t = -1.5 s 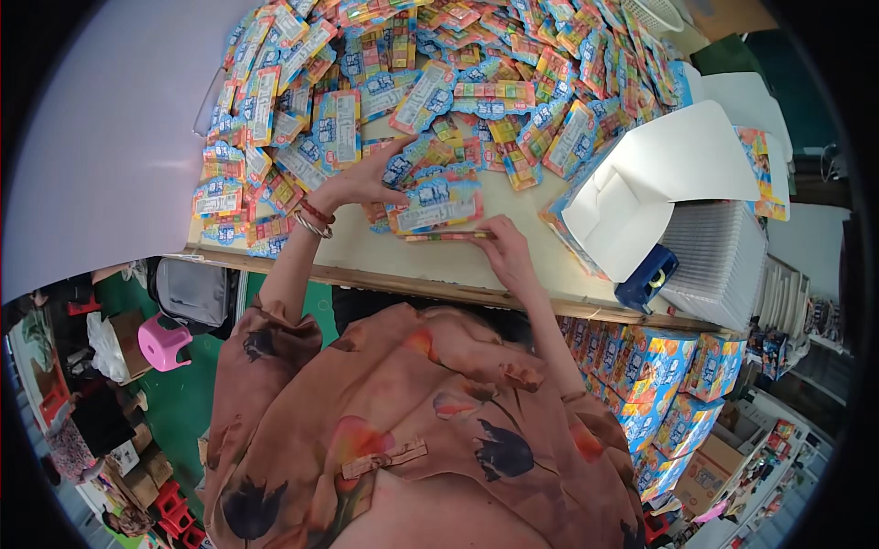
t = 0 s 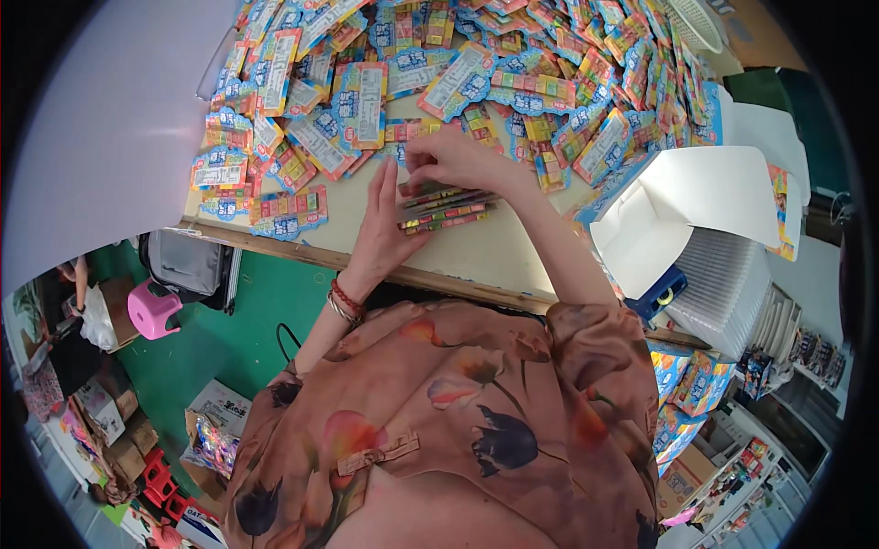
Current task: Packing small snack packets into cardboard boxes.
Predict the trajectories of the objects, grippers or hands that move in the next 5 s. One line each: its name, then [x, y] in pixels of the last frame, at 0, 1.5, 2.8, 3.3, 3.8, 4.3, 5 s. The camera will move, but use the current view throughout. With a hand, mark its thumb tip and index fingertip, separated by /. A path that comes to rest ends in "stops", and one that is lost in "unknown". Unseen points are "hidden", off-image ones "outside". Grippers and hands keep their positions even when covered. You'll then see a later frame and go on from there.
stack of colorful snack packets: [444, 210] [473, 225] [463, 189] [448, 210] [445, 212] [455, 208] [446, 230]
left hand: [423, 220]/[392, 159] [449, 229]/[421, 166] [453, 223]/[431, 147] [431, 242]/[417, 164] [432, 245]/[419, 168] [433, 228]/[441, 186] [424, 253]/[425, 180]
right hand: [415, 174]/[415, 168] [420, 170]/[410, 152] [525, 175]/[497, 147] [491, 231]/[496, 218] [472, 224]/[471, 218] [541, 172]/[548, 172] [460, 164]/[457, 161]

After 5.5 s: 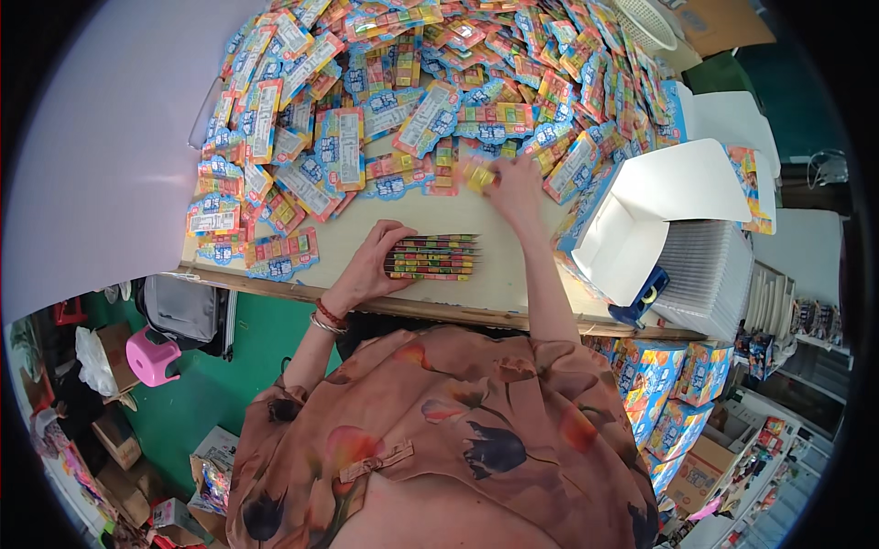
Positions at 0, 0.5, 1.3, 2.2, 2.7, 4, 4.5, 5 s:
yellow and pink snack packet: [483, 172] [463, 222] hidden hidden hidden hidden hidden hidden
left hand: [413, 278]/[414, 233] [413, 283]/[419, 235] [418, 286]/[419, 226] [418, 293]/[419, 227] [419, 292]/[385, 205] [418, 279]/[406, 196] [416, 281]/[402, 205] [417, 281]/[400, 202]
right hand: [493, 183]/[502, 164] [471, 220]/[483, 194] [348, 174]/[345, 127] [449, 123]/[418, 110] [472, 215]/[450, 215] [501, 240]/[488, 207] [517, 239]/[495, 208] [490, 256]/[490, 212]

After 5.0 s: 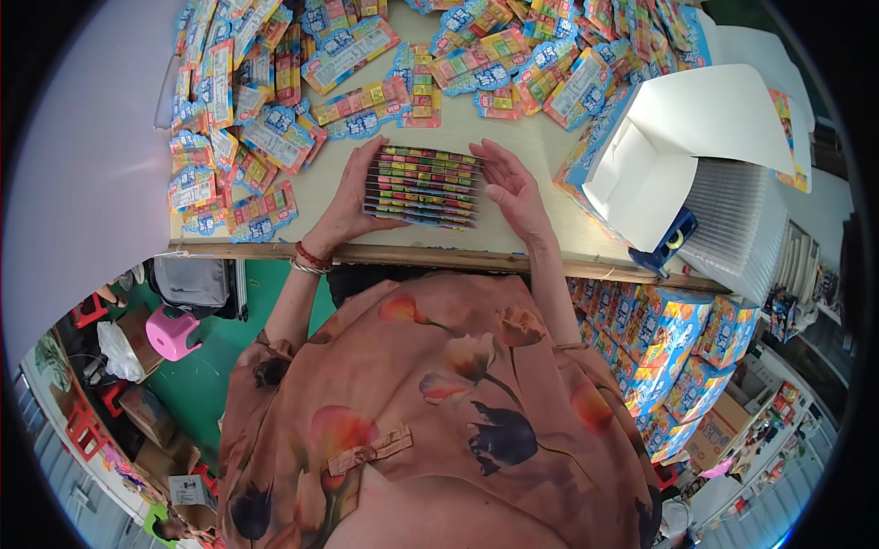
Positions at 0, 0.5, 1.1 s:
left hand: [407, 223]/[380, 139] [408, 222]/[372, 131] [410, 220]/[362, 127]
right hand: [486, 191]/[485, 141] [477, 186]/[477, 145] [482, 174]/[486, 146]

